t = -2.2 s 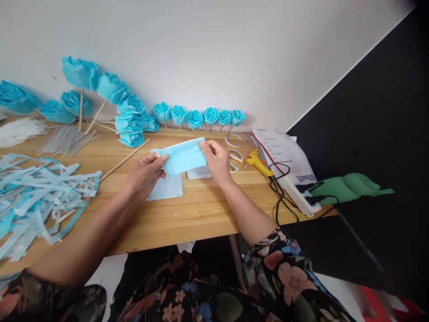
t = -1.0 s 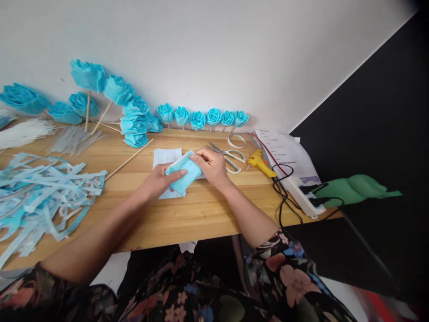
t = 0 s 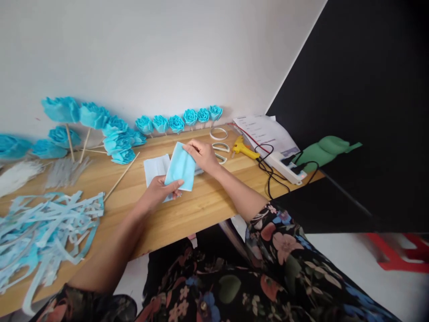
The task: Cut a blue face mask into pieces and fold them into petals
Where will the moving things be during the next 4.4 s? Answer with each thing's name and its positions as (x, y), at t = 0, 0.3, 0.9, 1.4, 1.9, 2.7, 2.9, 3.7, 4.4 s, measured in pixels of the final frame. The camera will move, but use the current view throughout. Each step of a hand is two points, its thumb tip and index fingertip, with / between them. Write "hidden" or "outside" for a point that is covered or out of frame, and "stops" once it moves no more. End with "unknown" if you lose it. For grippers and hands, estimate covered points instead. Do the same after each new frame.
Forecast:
blue face mask piece: (181, 167) (184, 164) (184, 165) (179, 174) (171, 157) (166, 147) (178, 161) (174, 143) (176, 158)
left hand: (187, 182)/(179, 192) (188, 182)/(179, 194) (187, 183)/(179, 195) (177, 167)/(170, 142) (174, 148)/(171, 148) (164, 126)/(163, 135) (182, 142)/(179, 152) (176, 133)/(174, 137) (174, 142)/(174, 151)
right hand: (184, 145)/(187, 154) (187, 143)/(189, 150) (188, 143)/(188, 150) (177, 160)/(177, 163) (181, 149)/(174, 140) (176, 153)/(181, 163) (185, 141)/(184, 147) (178, 153)/(183, 160) (180, 148)/(188, 159)

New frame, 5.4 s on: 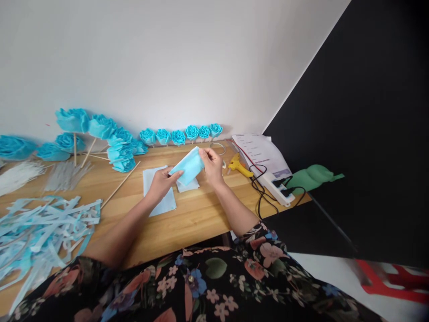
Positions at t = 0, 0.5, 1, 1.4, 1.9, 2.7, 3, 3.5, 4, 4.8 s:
blue face mask piece: (188, 166) (191, 170) (194, 177) (193, 173) (182, 186) (166, 168) (171, 174) (178, 178) (189, 167) (189, 170)
left hand: (186, 172)/(180, 179) (189, 177)/(183, 182) (198, 190)/(189, 194) (192, 185)/(187, 187) (185, 174)/(185, 176) (159, 157)/(162, 160) (166, 160)/(167, 161) (177, 166)/(177, 166) (191, 180)/(182, 184) (190, 178)/(184, 184)
right hand: (200, 150)/(198, 155) (200, 149)/(199, 155) (197, 153)/(195, 158) (198, 153)/(197, 157) (182, 169)/(182, 166) (168, 185)/(178, 188) (174, 173)/(178, 178) (182, 164)/(185, 170) (197, 152)/(201, 163) (195, 155)/(201, 165)

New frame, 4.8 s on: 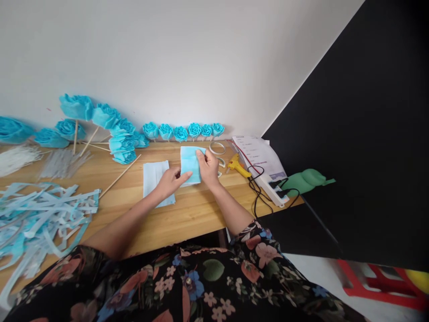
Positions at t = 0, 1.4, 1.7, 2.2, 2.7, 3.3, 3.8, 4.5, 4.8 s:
blue face mask piece: (191, 165) (175, 166) (166, 161) (168, 163) (176, 169) (181, 176) (181, 176) (167, 159) (167, 163)
left hand: (192, 173)/(184, 178) (171, 155)/(171, 157) (159, 149)/(158, 157) (160, 151)/(159, 159) (169, 156)/(168, 163) (187, 168)/(180, 157) (187, 168)/(183, 172) (164, 153)/(160, 165) (164, 153)/(160, 166)
right hand: (198, 150)/(203, 162) (177, 168)/(180, 169) (170, 176)/(181, 182) (174, 168)/(182, 179) (183, 159)/(186, 168) (185, 159)/(186, 163) (185, 159)/(184, 157) (173, 174)/(184, 179) (169, 176)/(180, 184)

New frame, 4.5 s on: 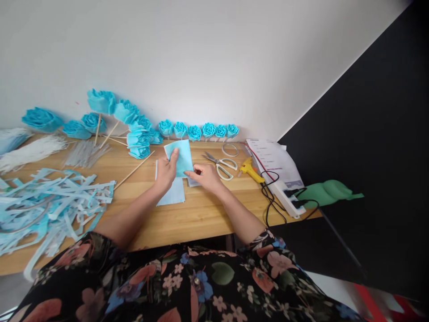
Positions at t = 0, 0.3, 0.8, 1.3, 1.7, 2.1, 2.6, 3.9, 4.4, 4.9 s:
blue face mask piece: (180, 157) (180, 161) (188, 167) (191, 173) (192, 175) (192, 178) (192, 177) (162, 146) (166, 149) (167, 151)
left hand: (178, 150)/(173, 163) (178, 151)/(172, 164) (188, 156)/(182, 168) (198, 164)/(192, 167) (200, 169)/(194, 170) (204, 171)/(192, 174) (202, 170)/(192, 173) (165, 139)/(163, 139) (169, 142)/(167, 141) (172, 145)/(170, 144)
right hand: (184, 173)/(195, 178) (181, 175)/(191, 183) (193, 161)/(196, 168) (197, 158)/(199, 165) (199, 158)/(201, 166) (199, 158)/(198, 163) (199, 158)/(200, 164) (229, 169)/(223, 164) (223, 172)/(221, 165) (222, 176)/(220, 158)

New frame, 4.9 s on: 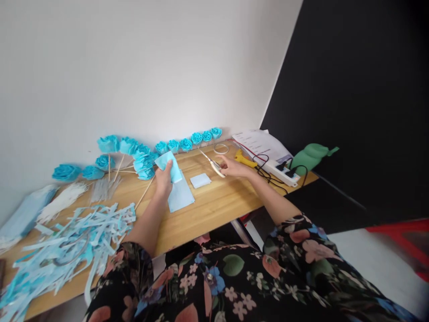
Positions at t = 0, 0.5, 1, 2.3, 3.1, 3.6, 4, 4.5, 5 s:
blue face mask piece: (169, 166) (165, 164) (158, 146) (175, 151) (178, 153) (177, 153) (176, 153) (173, 152) (180, 154)
white-handled scissors: (213, 165) (198, 164) (202, 168) (198, 171) stops
left hand: (171, 160)/(169, 160) (166, 157)/(165, 158) (155, 138)/(159, 141) (172, 144)/(175, 149) (176, 146)/(178, 152) (174, 146)/(177, 152) (173, 145)/(175, 151) (172, 145)/(173, 150) (178, 148)/(179, 153)
right hand: (219, 172)/(213, 159) (206, 161)/(189, 165) (206, 163)/(194, 171) (202, 169)/(190, 173) (203, 166)/(193, 171) stops

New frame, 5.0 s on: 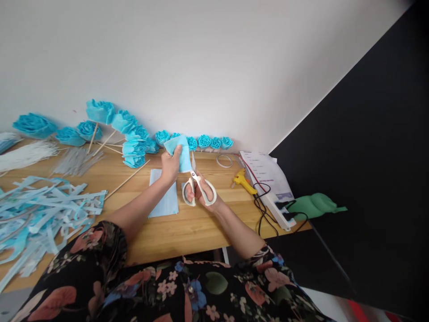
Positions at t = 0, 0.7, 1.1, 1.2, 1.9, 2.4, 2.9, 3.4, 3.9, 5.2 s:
blue face mask piece: (180, 152) (183, 154) (183, 153) (182, 153) (179, 152) (181, 153) (186, 156) (185, 156) (184, 156) (189, 160)
left hand: (181, 145)/(180, 151) (184, 147)/(183, 153) (183, 147)/(183, 151) (183, 147)/(183, 151) (181, 144)/(180, 149) (183, 146)/(183, 150) (189, 150)/(186, 157) (188, 149)/(185, 157) (188, 149)/(186, 156) (194, 154)/(189, 162)
right hand: (201, 177)/(189, 178) (203, 176)/(191, 172) (203, 176)/(192, 171) (203, 176)/(192, 169) (202, 177)/(192, 177) (203, 176)/(191, 176) (203, 175)/(191, 170) (205, 175)/(193, 166) stops

